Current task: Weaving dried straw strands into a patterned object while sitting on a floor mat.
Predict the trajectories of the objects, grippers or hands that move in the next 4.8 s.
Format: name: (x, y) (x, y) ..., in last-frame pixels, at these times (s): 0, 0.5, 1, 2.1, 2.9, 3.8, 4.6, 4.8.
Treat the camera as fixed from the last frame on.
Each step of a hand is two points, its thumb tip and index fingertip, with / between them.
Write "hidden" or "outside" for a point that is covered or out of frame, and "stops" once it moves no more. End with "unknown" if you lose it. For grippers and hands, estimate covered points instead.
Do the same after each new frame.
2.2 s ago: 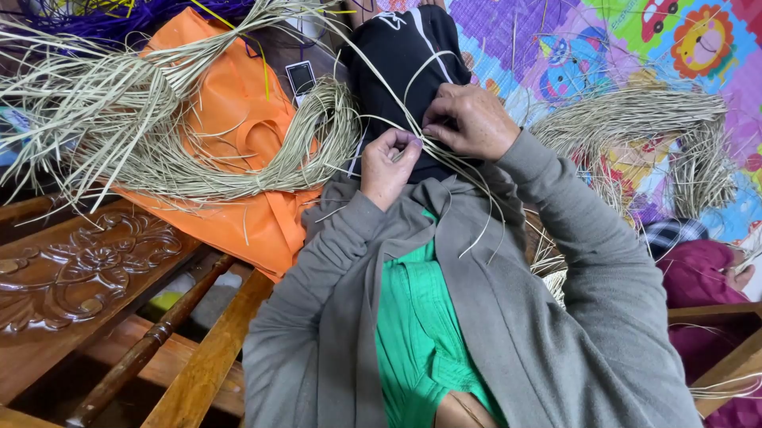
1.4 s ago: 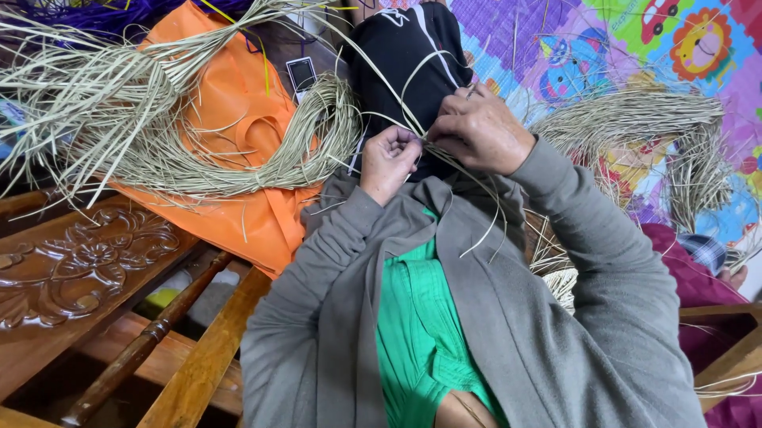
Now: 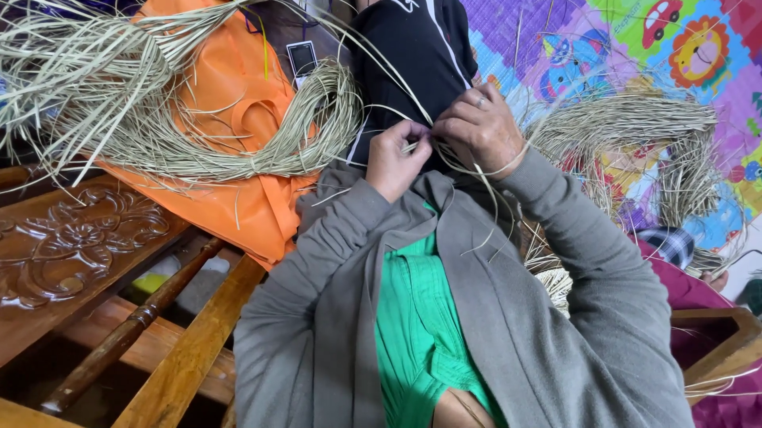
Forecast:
left hand: (426, 141)/(427, 136) (426, 142)/(428, 141) (430, 139)/(424, 141) (405, 131)/(407, 125) (357, 279)/(374, 287) (416, 264)/(397, 275) (484, 238)/(501, 222) (457, 235)/(472, 219)
right hand: (433, 129)/(433, 131) (442, 133)/(456, 132) (464, 206)/(480, 198) (462, 171)/(468, 135) (467, 175)/(470, 126) (472, 171)/(460, 161) (463, 131)/(452, 127) (415, 186)/(406, 178)

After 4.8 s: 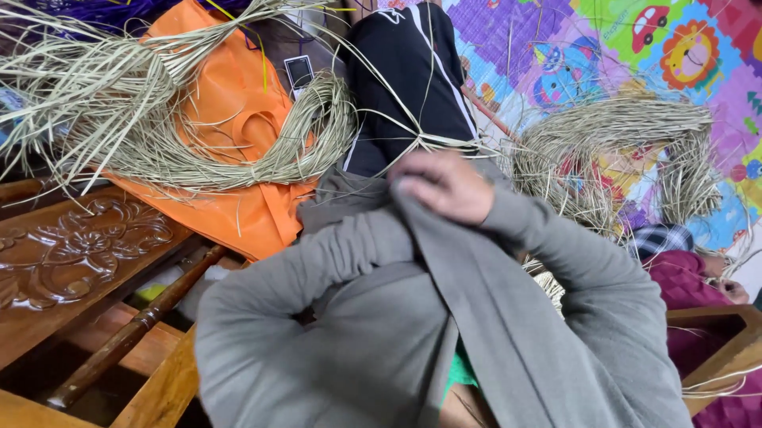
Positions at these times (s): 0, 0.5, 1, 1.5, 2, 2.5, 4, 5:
left hand: (451, 235)/(466, 220) (370, 193)/(367, 196) (418, 145)/(413, 143) (413, 145)/(416, 143) (420, 143)/(419, 136) (420, 131)/(425, 135) (420, 145)/(423, 142) (416, 146)/(417, 141)
right hand: (404, 185)/(395, 177) (396, 257)/(380, 204) (398, 219)/(399, 210) (428, 150)/(428, 144) (426, 151)/(424, 146) (437, 145)/(438, 143) (432, 148)/(436, 148) (427, 143)/(419, 136)

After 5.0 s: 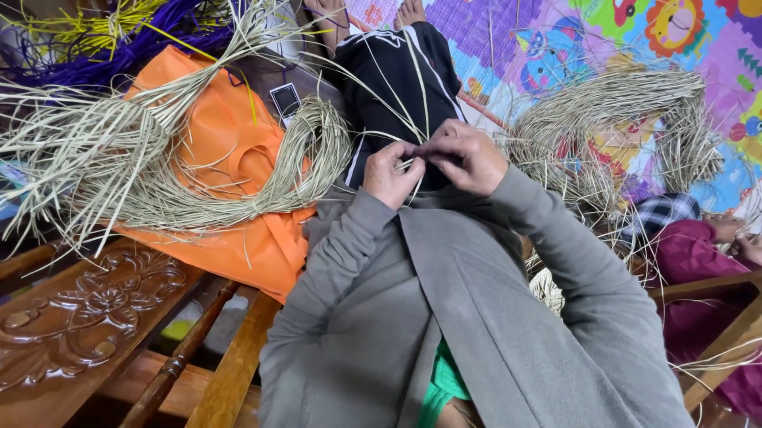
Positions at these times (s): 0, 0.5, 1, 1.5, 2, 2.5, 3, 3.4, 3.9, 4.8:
small woven straw knot with long spokes: (423, 150) (426, 151) (423, 154) (422, 154) (427, 156) (423, 155) (421, 178) (426, 179) (421, 186) (421, 186)
looped bundle of pale straw: (283, 194) (283, 194) (283, 194) (283, 194) (283, 194) (283, 194) (283, 194) (283, 194) (275, 195) (252, 209)
left hand: (418, 162)/(419, 157) (422, 156)/(417, 157) (418, 163)/(420, 163) (418, 166)/(419, 163) (419, 166)/(421, 162) (419, 156)/(420, 159) (415, 174)/(408, 179) (267, 136)/(269, 146) (324, 155)/(315, 149) (273, 204)/(280, 212)
right hand: (431, 160)/(422, 155) (432, 157)/(424, 152) (428, 159)/(421, 153) (427, 160)/(419, 150) (433, 172)/(432, 171) (442, 182)/(441, 184) (450, 213)/(459, 191) (464, 193)/(468, 168) (475, 156)/(480, 150) (295, 172)/(288, 166)

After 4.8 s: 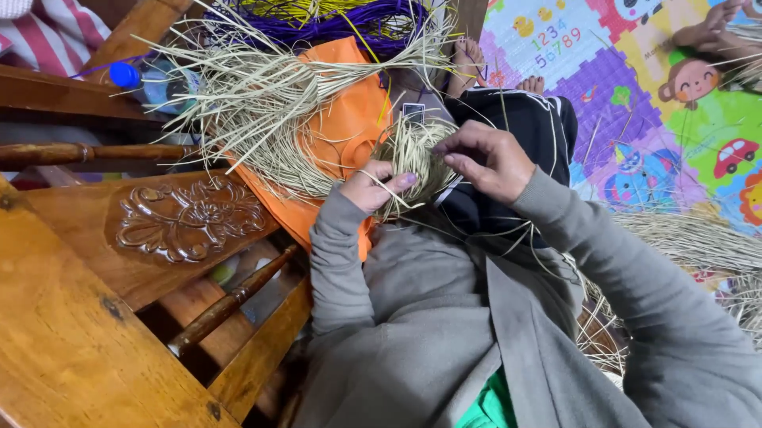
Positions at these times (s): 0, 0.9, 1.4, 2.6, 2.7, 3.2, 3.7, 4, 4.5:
single long straw strand: hidden hidden hidden hidden hidden (420, 170) (422, 165) (423, 158) (401, 138)
left hand: (405, 182)/(404, 191) (410, 187)/(402, 197) (414, 187)/(391, 203) (409, 181)/(390, 201) (411, 181)/(396, 200) (409, 178)/(399, 196) (403, 183)/(397, 195) (415, 185)/(410, 181) (346, 150)/(353, 162)
right hand: (445, 161)/(440, 154) (412, 141)/(416, 142) (413, 151)/(418, 149) (410, 147)/(412, 149) (410, 146)/(412, 151) (425, 183)/(430, 167) (429, 174)/(430, 170) (426, 168)/(427, 161) (447, 138)/(446, 137)

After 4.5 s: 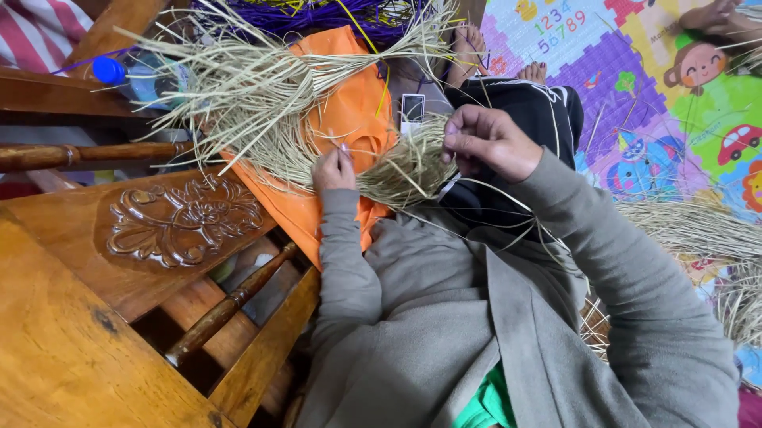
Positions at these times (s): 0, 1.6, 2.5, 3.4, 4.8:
single long straw strand: (399, 137) (579, 192) (684, 178) (702, 118) (727, 161)
left hand: (342, 148)/(349, 160) (336, 156)/(340, 165) (670, 189)/(678, 175) (664, 180)/(670, 178) (659, 202)/(651, 197)
right hand: (447, 140)/(447, 138) outside (694, 190)/(700, 188) (689, 184)/(700, 178) (701, 178)/(684, 173)

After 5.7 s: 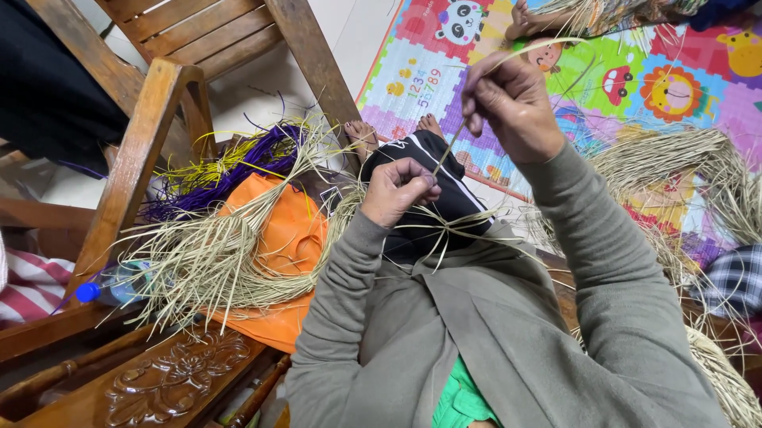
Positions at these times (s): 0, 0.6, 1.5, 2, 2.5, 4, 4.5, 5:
single long straw strand: (456, 134) (475, 118) (450, 162) (448, 167) (425, 160) (474, 123) (517, 114) (522, 123)
left hand: (427, 181)/(429, 185) (415, 193)/(417, 192) (431, 199)/(432, 199) (429, 211)/(432, 211) (420, 176)/(414, 159) (368, 168)/(367, 168) (339, 169)/(338, 172) (314, 172)/(312, 168)
right hand: (473, 85)/(472, 82) outside/(567, 1) (441, 175)/(439, 176) (463, 127)/(468, 131) (431, 158)/(433, 153) (654, 60)/(655, 51) unknown

